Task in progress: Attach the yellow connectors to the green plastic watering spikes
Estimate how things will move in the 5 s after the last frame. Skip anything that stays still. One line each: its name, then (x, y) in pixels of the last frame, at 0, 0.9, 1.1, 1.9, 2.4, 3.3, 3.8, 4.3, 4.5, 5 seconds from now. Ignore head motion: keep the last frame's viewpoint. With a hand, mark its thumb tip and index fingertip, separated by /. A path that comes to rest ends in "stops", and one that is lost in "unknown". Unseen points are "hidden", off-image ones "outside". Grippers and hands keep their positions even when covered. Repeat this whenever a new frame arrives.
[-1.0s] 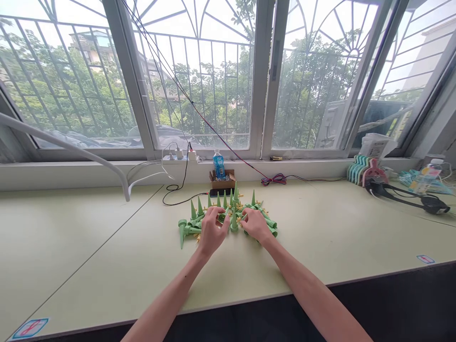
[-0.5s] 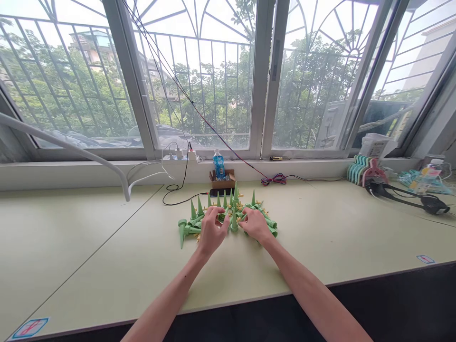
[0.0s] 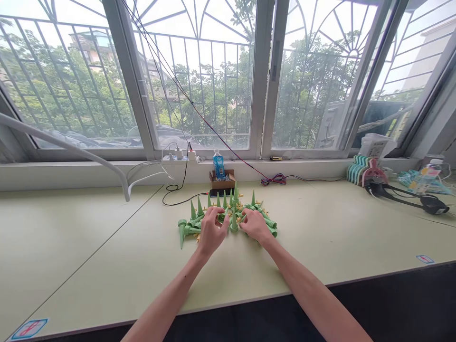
small yellow connector: hidden (239, 220) (238, 219) (233, 211) (230, 212) stops
right hand: (244, 224)/(242, 219) (244, 224)/(241, 220) (242, 220)/(240, 218) (235, 210)/(236, 213) (234, 212)/(235, 214) (234, 212)/(231, 212) (234, 212)/(233, 214) (233, 214)/(233, 217) stops

